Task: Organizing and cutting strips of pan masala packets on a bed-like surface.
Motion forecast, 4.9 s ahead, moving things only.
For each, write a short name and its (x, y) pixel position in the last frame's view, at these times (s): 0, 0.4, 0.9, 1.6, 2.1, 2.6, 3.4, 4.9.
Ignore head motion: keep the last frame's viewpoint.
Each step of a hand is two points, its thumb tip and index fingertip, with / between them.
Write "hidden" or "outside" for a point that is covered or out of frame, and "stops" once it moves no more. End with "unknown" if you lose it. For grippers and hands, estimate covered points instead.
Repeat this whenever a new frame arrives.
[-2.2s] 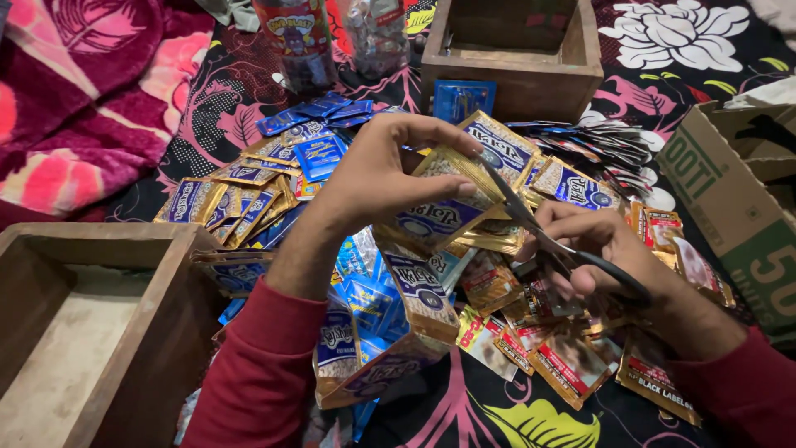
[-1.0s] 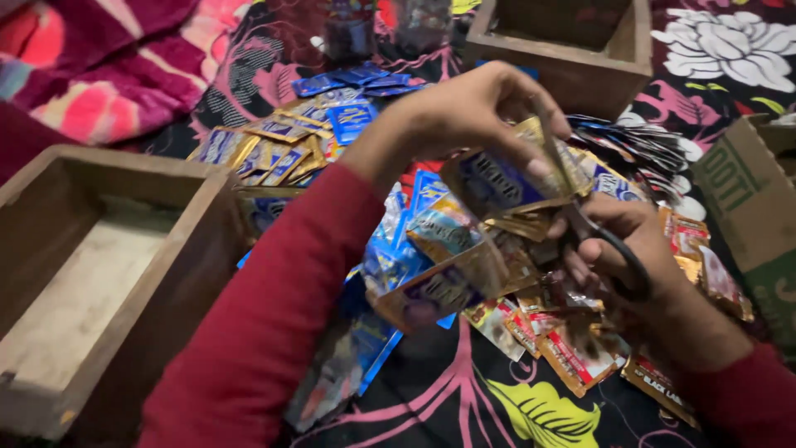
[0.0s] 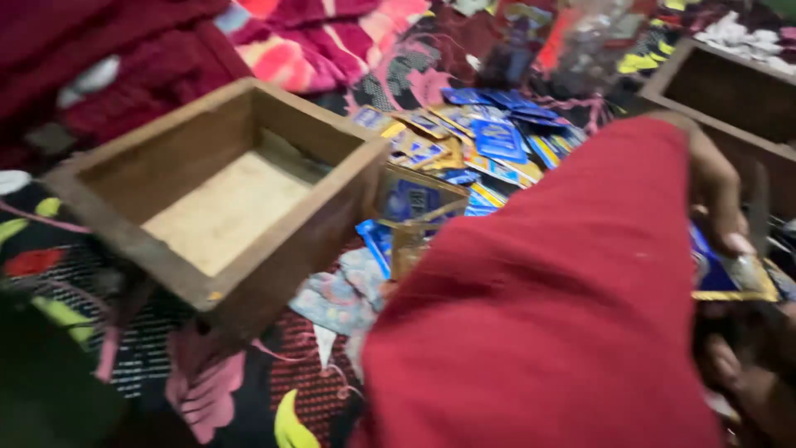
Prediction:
black-handled scissors: (759, 236) outside (795, 337) (791, 343) (775, 344) (778, 333) outside (747, 328)
strip of gold and blue pan masala packets: (600, 269) (586, 292) (581, 329) (632, 275) (641, 276) (637, 289) (619, 265) (596, 255)
gold and blue pan masala packet: (721, 268) (737, 271) outside outside outside outside hidden outside
gold and blue pan masala packet: hidden hidden hidden (750, 281) (745, 283) (745, 298) (785, 253) (756, 223)
left hand: (707, 229)/(714, 235) (783, 283)/(765, 269) (782, 289)/(775, 213) (795, 278)/outside (780, 283)/outside (781, 299)/outside (719, 243)/(762, 199) (710, 240)/(719, 204)
right hand: outside/(730, 304) outside/(749, 344) outside/(733, 333) outside/(728, 315) outside/(773, 300) outside/(763, 290) outside (761, 364)/(713, 343)

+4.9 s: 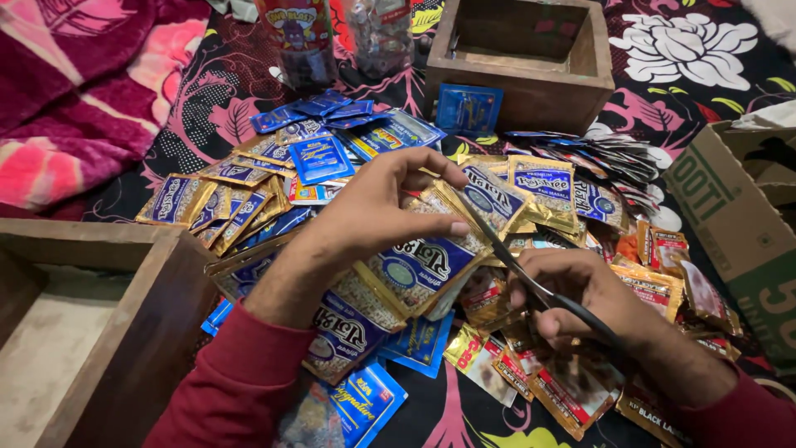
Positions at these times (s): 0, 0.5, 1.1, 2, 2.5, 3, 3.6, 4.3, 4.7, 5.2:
black-handled scissors: (532, 286) (535, 290) (531, 287) (566, 234) (573, 240) (546, 272) (538, 275) (538, 275) (538, 270) (543, 278)
strip of gold and blue pan masala packets: (379, 292) (387, 299) (397, 322) (424, 315) (373, 250) (380, 256) (392, 264) (394, 264) (394, 261) (399, 268)
gold and blue pan masala packet: (488, 202) (501, 198) (531, 230) (553, 203) (571, 194) stops
gold and blue pan masala packet: (417, 261) (425, 268) (453, 301) (495, 272) (457, 125) (477, 160) (495, 188) (505, 179) (495, 187) (513, 191)
left hand: (463, 233)/(462, 186) (466, 244)/(470, 178) (487, 275)/(495, 202) (520, 257)/(513, 157) (446, 169)/(453, 135) (460, 202)/(470, 161) (473, 226)/(479, 166) (476, 225)/(482, 163) (474, 222)/(479, 158) (484, 237)/(494, 163)
right hand: (545, 326)/(519, 305) (540, 330)/(517, 301) (552, 334)/(516, 283) (542, 278)/(536, 255) (624, 270)/(547, 262) (598, 317)/(530, 296) (576, 326)/(519, 300) (575, 325)/(521, 298) (561, 329)/(525, 295) (562, 328)/(528, 300)

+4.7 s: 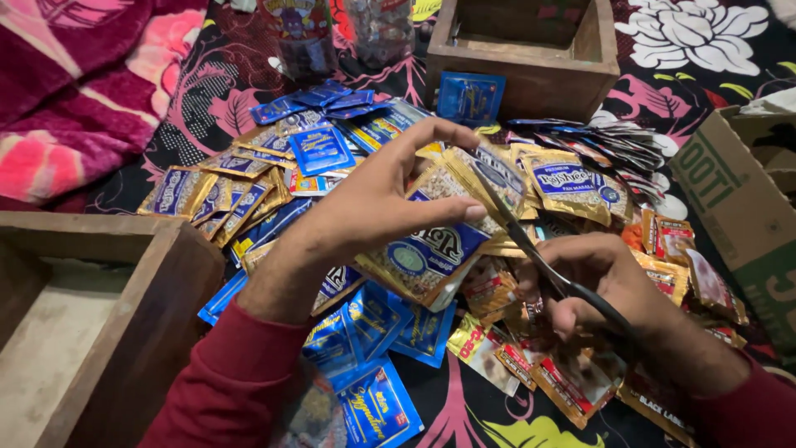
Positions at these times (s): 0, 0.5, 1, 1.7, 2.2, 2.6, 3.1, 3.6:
black-handled scissors: (542, 264) (547, 272) (542, 275) (547, 274) (576, 230) (626, 188) (541, 267) (537, 270)
strip of gold and blue pan masala packets: (396, 255) (401, 262) (408, 279) (420, 285) (431, 282) (432, 264) (376, 233) (402, 255)
gold and blue pan masala packet: (498, 178) (516, 182) (533, 210) (543, 226) (549, 190) (563, 184) stops
left hand: (477, 215)/(482, 149) (486, 230)/(497, 155) (502, 249)/(510, 171) (514, 267)/(531, 204) (524, 265)/(505, 157) (480, 247)/(500, 142) (436, 167)/(442, 141) (465, 210)/(476, 159)
right hand: (565, 323)/(529, 289) (566, 322)/(532, 294) (576, 323)/(522, 295) (570, 319)/(529, 294) (546, 265)/(544, 247) (598, 195)/(588, 199) (585, 313)/(527, 290) (565, 318)/(522, 291)

